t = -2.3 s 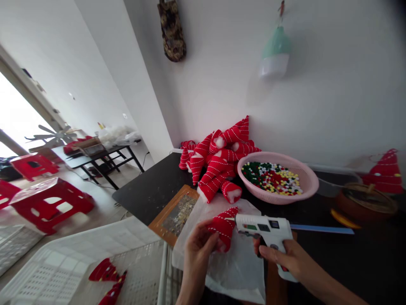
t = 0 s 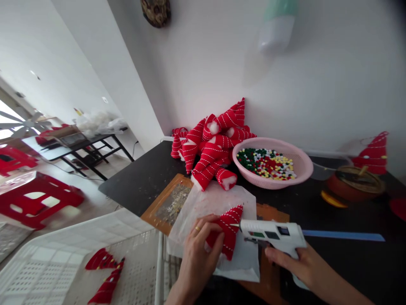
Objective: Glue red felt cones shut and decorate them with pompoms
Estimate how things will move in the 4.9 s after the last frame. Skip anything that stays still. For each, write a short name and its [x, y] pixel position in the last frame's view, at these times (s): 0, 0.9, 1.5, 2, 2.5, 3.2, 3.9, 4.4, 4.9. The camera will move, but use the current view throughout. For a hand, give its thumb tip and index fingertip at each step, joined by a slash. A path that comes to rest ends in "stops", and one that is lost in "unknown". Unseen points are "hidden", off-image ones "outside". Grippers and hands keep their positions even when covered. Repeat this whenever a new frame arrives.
white hot glue gun: [277, 236] [272, 243] [272, 246] [276, 245] [284, 233] [271, 229] [270, 233] [274, 231] [273, 224]
left hand: [219, 233]/[223, 234] [221, 234]/[228, 216] [222, 234]/[229, 219] [222, 234]/[229, 219] [221, 234]/[229, 227] [220, 236]/[228, 215] [217, 241]/[234, 219] [217, 240]/[233, 224] [217, 240]/[232, 224]
right hand: [266, 244]/[262, 240] [260, 252]/[255, 246] [262, 255]/[256, 247] [266, 258]/[262, 259] [271, 242]/[278, 254] [260, 238]/[258, 237] [260, 242]/[251, 225] [263, 239]/[257, 230] [263, 229]/[265, 239]

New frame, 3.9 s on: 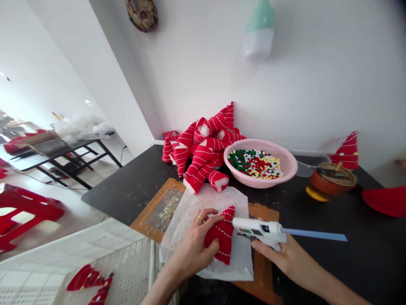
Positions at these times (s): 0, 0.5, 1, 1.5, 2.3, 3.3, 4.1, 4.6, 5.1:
white hot glue gun: [261, 231] [264, 229] [264, 222] [262, 223] [267, 218] [263, 220] [265, 221] [275, 214] [270, 218]
left hand: [211, 244]/[227, 221] [211, 243]/[226, 225] [211, 244]/[225, 226] [210, 243]/[225, 224] [220, 212]/[232, 213] [220, 207]/[229, 209] [223, 214]/[233, 214] [224, 213]/[234, 216] [225, 205]/[231, 208]
right hand: [252, 241]/[243, 225] [255, 238]/[249, 230] [254, 228]/[257, 238] [253, 231]/[251, 227] [257, 224]/[257, 230] [254, 226]/[249, 215] [256, 227]/[250, 215] [263, 219]/[266, 234] [260, 223]/[262, 232]

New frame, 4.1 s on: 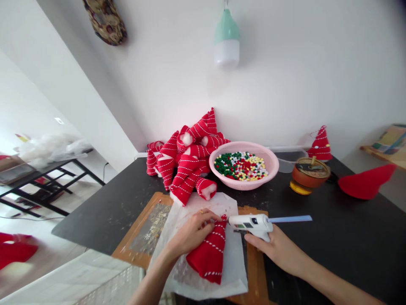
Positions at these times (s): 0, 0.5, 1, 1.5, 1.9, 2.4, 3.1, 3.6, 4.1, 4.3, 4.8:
red felt cone with white stitching: [210, 252] [210, 252] [209, 251] [210, 251] [206, 241] [208, 247] [212, 258] stops
white hot glue gun: [254, 225] [262, 217] [257, 221] [264, 217] [267, 216] [266, 218] [257, 234] [254, 243] [251, 246] [252, 246] [253, 249]
left hand: [211, 225]/[222, 223] [212, 224]/[223, 225] [212, 215]/[220, 217] [195, 268]/[200, 247] [182, 240]/[194, 230] [187, 241]/[198, 234] [194, 259]/[207, 261] [197, 265]/[208, 271] stops
right hand: [245, 234]/[239, 222] [250, 225]/[256, 239] [248, 229]/[253, 237] [253, 223]/[259, 238] [255, 224]/[261, 241] [254, 227]/[259, 243] [249, 250]/[256, 262] [245, 263]/[246, 261] [243, 264]/[239, 255] [244, 266]/[236, 253] [245, 267]/[237, 255]

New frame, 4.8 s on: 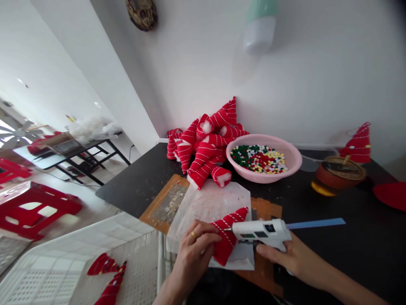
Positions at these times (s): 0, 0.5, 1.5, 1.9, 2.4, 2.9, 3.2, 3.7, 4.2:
red felt cone with white stitching: [226, 235] [226, 235] [226, 235] [226, 234] [226, 234] [225, 234] [223, 232] [221, 230] [220, 228]
white hot glue gun: [265, 233] [268, 232] [268, 227] [269, 227] [270, 229] [279, 216] [275, 220] [271, 229] [270, 230]
left hand: [210, 237]/[222, 242] [210, 237]/[221, 242] [210, 237]/[221, 242] [209, 237]/[220, 241] [208, 236]/[219, 240] [208, 237]/[219, 242] [203, 235]/[213, 237] [201, 233]/[209, 234] [202, 231]/[207, 233]
right hand: [256, 246]/[248, 236] [260, 246]/[262, 251] [258, 238]/[263, 244] [259, 238]/[251, 226] [261, 240]/[262, 243] [269, 225]/[269, 239] [265, 229]/[267, 239] [262, 240]/[255, 232] [260, 241]/[257, 237]

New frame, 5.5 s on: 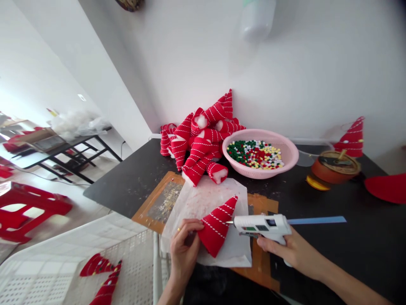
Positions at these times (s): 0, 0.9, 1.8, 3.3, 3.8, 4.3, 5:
white hot glue gun: [266, 227] [265, 228] [265, 228] hidden hidden [321, 215] [271, 223]
left hand: [199, 230]/[203, 231] [199, 230]/[203, 231] [199, 229]/[203, 231] [203, 232]/[208, 234] [205, 235]/[212, 236] stops

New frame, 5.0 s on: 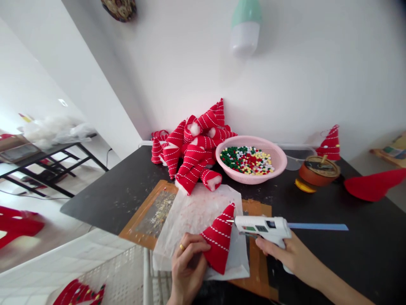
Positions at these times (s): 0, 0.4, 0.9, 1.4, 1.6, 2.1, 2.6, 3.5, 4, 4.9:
red felt cone with white stitching: [219, 238] [218, 239] [219, 239] [219, 237] [218, 239] [220, 239] [220, 239] [220, 238] [221, 239] [223, 246]
white hot glue gun: [266, 229] [265, 229] [266, 230] [267, 229] [275, 214] [268, 217] [262, 217] [264, 218] [268, 217] [255, 203]
left hand: [202, 249]/[210, 251] [202, 248]/[210, 250] [203, 249]/[210, 250] [202, 249]/[209, 250] [203, 249]/[210, 250] [207, 250]/[216, 252] [209, 251]/[218, 253] [208, 251]/[218, 254] [207, 251]/[217, 253] [202, 268]/[205, 261]
right hand: [255, 238]/[250, 230] [255, 238]/[250, 229] [256, 239]/[257, 241] [257, 238]/[264, 255] [265, 224]/[266, 240] [257, 226]/[258, 231] [252, 227]/[248, 224] [254, 228]/[250, 225] [258, 226]/[267, 242] [243, 211]/[240, 209]

